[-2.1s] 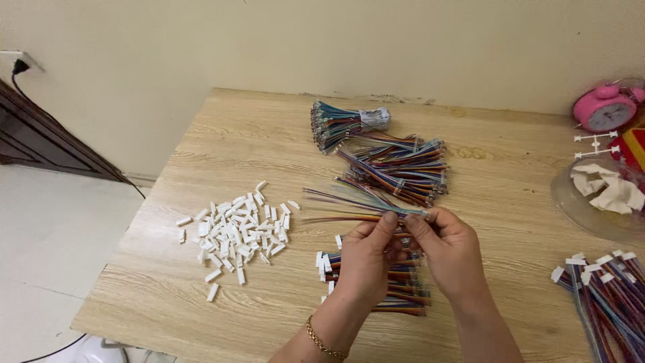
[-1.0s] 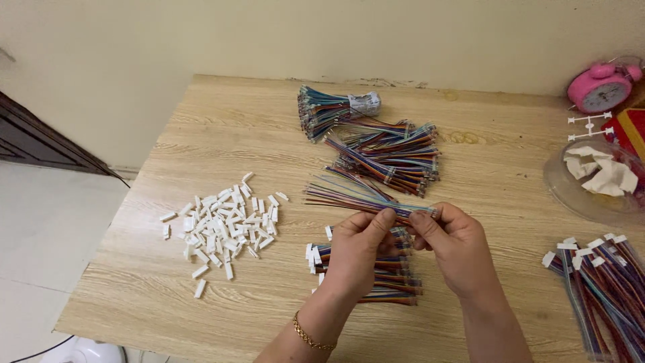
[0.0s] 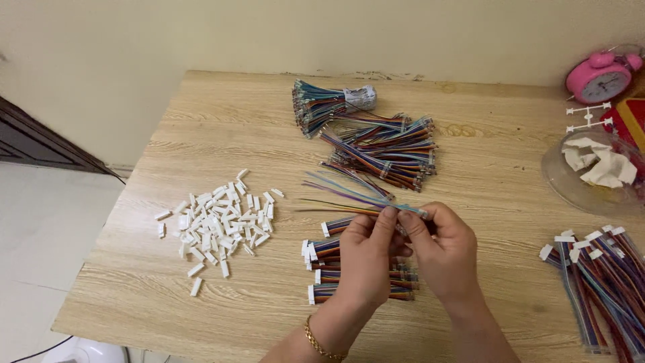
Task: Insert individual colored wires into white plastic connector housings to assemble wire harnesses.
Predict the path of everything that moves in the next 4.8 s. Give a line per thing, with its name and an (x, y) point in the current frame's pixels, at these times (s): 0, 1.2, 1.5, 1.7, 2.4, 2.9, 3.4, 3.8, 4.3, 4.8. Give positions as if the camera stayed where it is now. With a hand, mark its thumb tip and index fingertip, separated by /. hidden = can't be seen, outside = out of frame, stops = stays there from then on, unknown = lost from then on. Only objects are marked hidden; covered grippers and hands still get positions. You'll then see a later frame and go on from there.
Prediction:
multicolored wire strip: (367, 202) (367, 198) (367, 198) (366, 199) (365, 198) (369, 195) (378, 204) (385, 216) (374, 214) (391, 211)
left hand: (387, 209)/(396, 218) (382, 208)/(391, 211) (382, 208)/(390, 210) (389, 213)/(398, 215) (388, 208)/(396, 216) (386, 207)/(390, 217) (325, 187)/(330, 193) (355, 199)/(360, 208) (368, 210)/(371, 226) (368, 210)/(375, 205)
right hand: (408, 216)/(407, 222) (414, 207)/(408, 214) (414, 210)/(407, 215) (413, 209)/(407, 216) (412, 210)/(407, 217) (413, 212)/(410, 220) (423, 217)/(421, 229) (420, 205)/(435, 190) (380, 218)/(372, 212) (385, 224)/(382, 221)

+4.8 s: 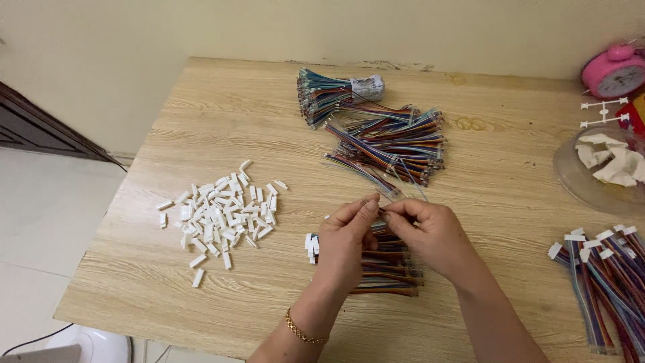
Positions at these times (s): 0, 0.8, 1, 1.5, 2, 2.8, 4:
left hand: (372, 203)/(379, 198) (372, 207)/(379, 207) (373, 208)/(374, 207) (372, 207)/(377, 208) (363, 203)/(376, 213) (366, 204)/(373, 211) (363, 203)/(369, 208)

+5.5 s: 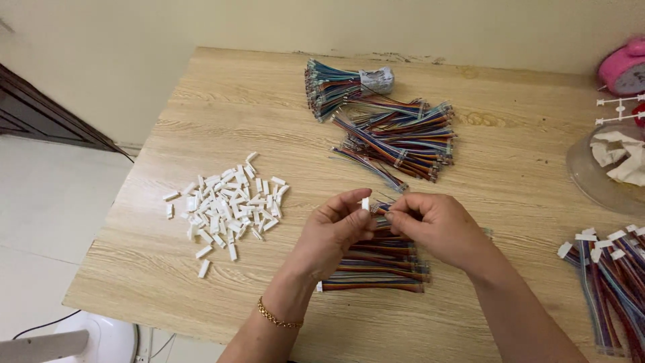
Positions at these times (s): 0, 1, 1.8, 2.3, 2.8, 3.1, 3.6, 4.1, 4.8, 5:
multicolored wire strip: (419, 217) (427, 225) (433, 224) (438, 226) stops
white plastic connector housing: (366, 205) (371, 210) (372, 212) (375, 216) stops
left hand: (363, 212)/(369, 194) (364, 212)/(373, 198) (369, 216)/(375, 201) (371, 221)/(378, 206) (374, 221)/(381, 206) (374, 220)/(379, 205) (373, 221)/(380, 208) (374, 224)/(381, 211) (372, 218)/(378, 206) (373, 218)/(379, 207)
right hand: (392, 216)/(392, 224) (392, 226)/(398, 232) (394, 227)/(396, 232) (389, 227)/(398, 232) (393, 230)/(400, 234) (388, 230)/(399, 234) (393, 232)/(399, 234) (396, 227)/(397, 233) (389, 230)/(394, 229) (384, 230)/(393, 236)

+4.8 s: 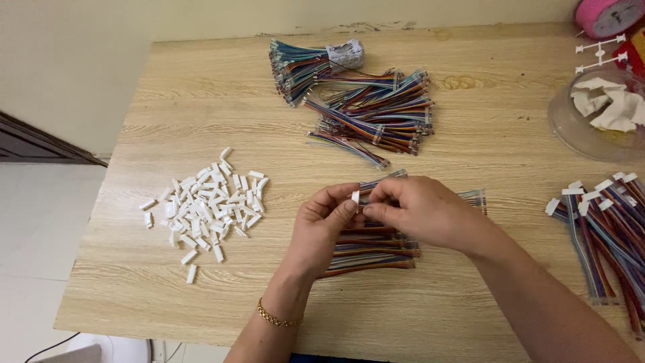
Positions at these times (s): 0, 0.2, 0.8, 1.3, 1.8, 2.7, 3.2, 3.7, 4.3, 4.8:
multicolored wire strip: (421, 204) (419, 203) (416, 206) (416, 209) (413, 205) (412, 211) (409, 205) (364, 196) (364, 194) (372, 203)
white plastic connector housing: (356, 199) (357, 198) (359, 200) (358, 198) (350, 199) (351, 205) (344, 200) (302, 192) (303, 187) (306, 219)
left hand: (352, 202)/(358, 189) (353, 202)/(359, 190) (355, 203)/(360, 190) (355, 203)/(360, 189) (347, 203)/(352, 190) (347, 209)/(354, 197) (340, 204)/(346, 192) (300, 195)/(303, 180) (328, 198)/(323, 188) (363, 204)/(352, 179)
right hand: (369, 213)/(376, 211) (363, 214)/(375, 217) (369, 210)/(373, 218) (366, 216)/(371, 221) (369, 210)/(372, 215) (363, 212)/(367, 220) (358, 211)/(358, 204) (412, 188)/(409, 191) (410, 183)/(405, 188) (402, 198)/(402, 197)

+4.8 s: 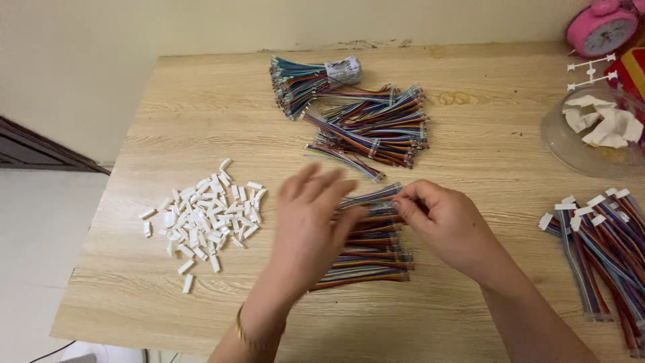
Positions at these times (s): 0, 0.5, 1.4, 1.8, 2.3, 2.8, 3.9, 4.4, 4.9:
multicolored wire strip: (369, 210) (363, 225) (360, 236) (360, 238) (360, 236) (370, 215) (378, 213) stops
white plastic connector housing: (304, 224) (307, 258) (309, 264) (315, 266) (317, 264) (323, 247) (348, 221) (352, 222) hidden
left hand: (360, 209)/(350, 185) (373, 215)/(378, 219) (372, 214)/(377, 217) (374, 222)/(377, 224) (375, 214)/(379, 219) (357, 214)/(360, 222) (358, 200)/(356, 210) (360, 202)/(363, 206) (365, 202)/(369, 202)
right hand: (398, 204)/(398, 204) (387, 202)/(385, 197) (388, 204)/(384, 198) (387, 204)/(384, 196) (382, 204)/(382, 203) (404, 189)/(403, 189) (377, 208)/(381, 205) (383, 208)/(389, 214) (381, 206)/(383, 207)

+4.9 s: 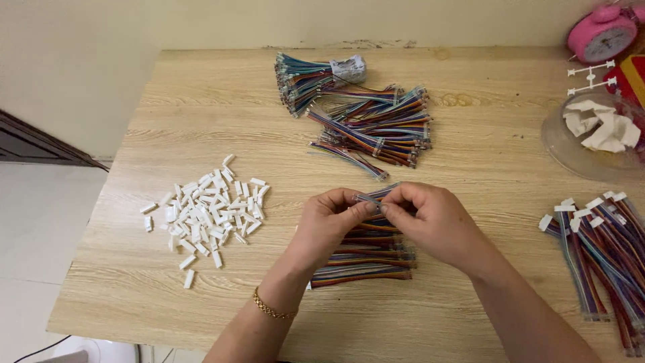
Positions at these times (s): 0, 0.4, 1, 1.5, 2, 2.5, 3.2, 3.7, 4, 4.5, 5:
white plastic connector housing: hidden hidden hidden hidden hidden hidden (358, 221) (358, 216) (359, 213) (360, 207) (361, 207)
left hand: (368, 205)/(371, 205) (369, 198)/(373, 204) (367, 195)/(371, 201) (366, 195)/(374, 200) (362, 193)/(371, 194) (367, 195)/(375, 196) (362, 195)/(372, 201) (366, 197)/(373, 202) (361, 197)/(369, 198) (355, 207)/(366, 191) (355, 211)/(362, 214)

